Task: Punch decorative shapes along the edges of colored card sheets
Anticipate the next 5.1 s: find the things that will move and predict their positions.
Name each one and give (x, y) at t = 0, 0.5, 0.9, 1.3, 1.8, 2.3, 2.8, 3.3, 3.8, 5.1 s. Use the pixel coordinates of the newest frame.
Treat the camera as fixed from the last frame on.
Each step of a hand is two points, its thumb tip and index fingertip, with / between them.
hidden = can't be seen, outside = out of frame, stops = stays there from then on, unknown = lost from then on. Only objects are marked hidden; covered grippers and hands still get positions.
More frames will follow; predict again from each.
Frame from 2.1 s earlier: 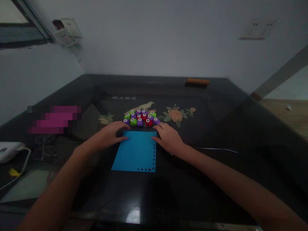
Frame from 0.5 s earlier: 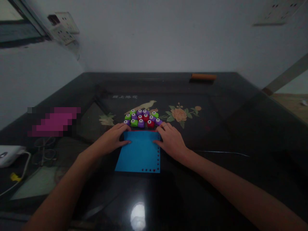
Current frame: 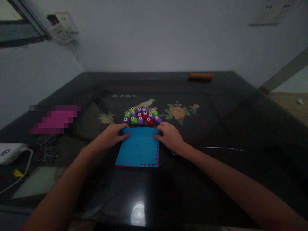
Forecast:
blue card sheet: (140, 146) (141, 140) (157, 143) (165, 151) (162, 145) (160, 145) (159, 146) (159, 145) (160, 146) (169, 156)
left hand: (129, 136)/(129, 133) (130, 129)/(127, 127) (146, 141)/(146, 140) (156, 153)/(150, 161) (158, 159)/(153, 158) (159, 166)/(153, 164) (156, 162)/(151, 160) (156, 163)/(147, 165) (158, 167)/(144, 174) (161, 176)/(157, 174)
right hand: (154, 136)/(156, 134) (156, 134)/(163, 136) (171, 133)/(176, 136) (184, 151)/(182, 154) (183, 148)/(184, 152) (183, 147)/(187, 153) (184, 145)/(186, 151) (184, 144)/(187, 151) (187, 150)/(190, 154) (157, 121)/(159, 120)

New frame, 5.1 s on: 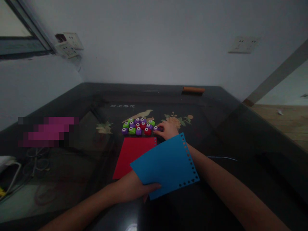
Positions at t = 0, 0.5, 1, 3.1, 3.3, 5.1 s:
blue card sheet: (167, 166) (157, 149) (153, 136) hidden (151, 150) (152, 149)
purple craft punch: (156, 130) (167, 137) (187, 151) (183, 159) stops
left hand: (160, 187)/(155, 186) (159, 172)/(148, 184) (163, 155)/(154, 172) unknown

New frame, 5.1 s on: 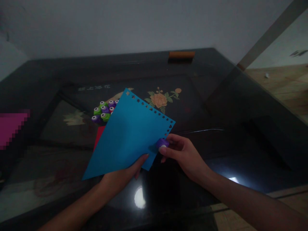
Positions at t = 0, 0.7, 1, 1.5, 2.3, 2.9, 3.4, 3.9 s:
left hand: (145, 160)/(136, 172) (142, 158)/(139, 166) (142, 160)/(141, 166) (139, 162)/(139, 161) (136, 164)/(138, 160) (136, 165)/(137, 160) (137, 162)/(138, 158) (135, 161)/(137, 153)

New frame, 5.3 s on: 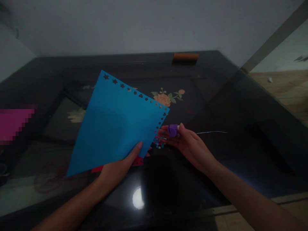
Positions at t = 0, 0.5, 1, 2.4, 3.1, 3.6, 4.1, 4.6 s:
blue card sheet: hidden hidden hidden (131, 116) (152, 128) (156, 134) (159, 134) (165, 142)
purple craft punch: (173, 130) (167, 137) (174, 128) (186, 124) (208, 98) stops
right hand: (179, 124)/(165, 129) (169, 135)/(159, 135) (178, 124)/(166, 127) (180, 129)/(179, 118) (205, 99)/(207, 94) (204, 102)/(205, 97) (210, 106)/(206, 105) (188, 138)/(186, 136)

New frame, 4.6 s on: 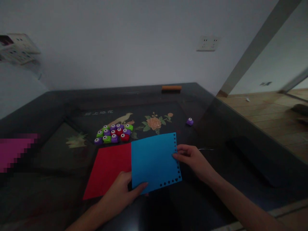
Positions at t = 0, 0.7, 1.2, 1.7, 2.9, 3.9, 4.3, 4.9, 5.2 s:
blue card sheet: (155, 162) (171, 149) (199, 149) (197, 153) (194, 153) stops
left hand: (148, 181)/(145, 189) (141, 181)/(141, 187) (187, 195)/(190, 199) (185, 193)/(193, 178) (185, 193)/(191, 178) (175, 183)/(185, 178) (102, 151)/(107, 146) (94, 151)/(98, 147) (94, 151)/(98, 147)
right hand: (172, 156)/(171, 154) (187, 145)/(186, 144) (212, 145)/(210, 141) (208, 149)/(206, 141) (204, 147)/(203, 140) (207, 144)/(206, 139) (202, 151)/(199, 141) stops

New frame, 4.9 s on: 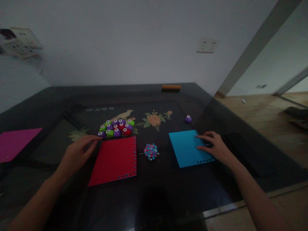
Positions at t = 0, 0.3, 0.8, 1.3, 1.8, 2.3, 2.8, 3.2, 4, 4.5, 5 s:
red card sheet: (116, 159) (116, 159) (116, 159) (116, 159) (116, 159) (116, 159) (116, 160) (112, 154) (150, 132) (151, 135) (152, 134)
left hand: (98, 143)/(101, 140) (98, 143)/(101, 139) (100, 144)/(103, 139) (105, 149)/(108, 141) (111, 152)/(111, 139) (111, 152)/(112, 140) (109, 150)/(107, 144) (102, 142)/(99, 138) (140, 140)/(137, 151) (142, 146)/(137, 157) (141, 145)/(140, 158)
right hand: (198, 146)/(196, 137) (198, 146)/(196, 137) (197, 140)/(197, 134) (144, 146)/(141, 138) (129, 151)/(130, 136) (130, 152)/(129, 137) (132, 149)/(134, 146) (127, 145)/(131, 147) (161, 137)/(158, 138) (163, 138)/(162, 142) (164, 137)/(163, 139)

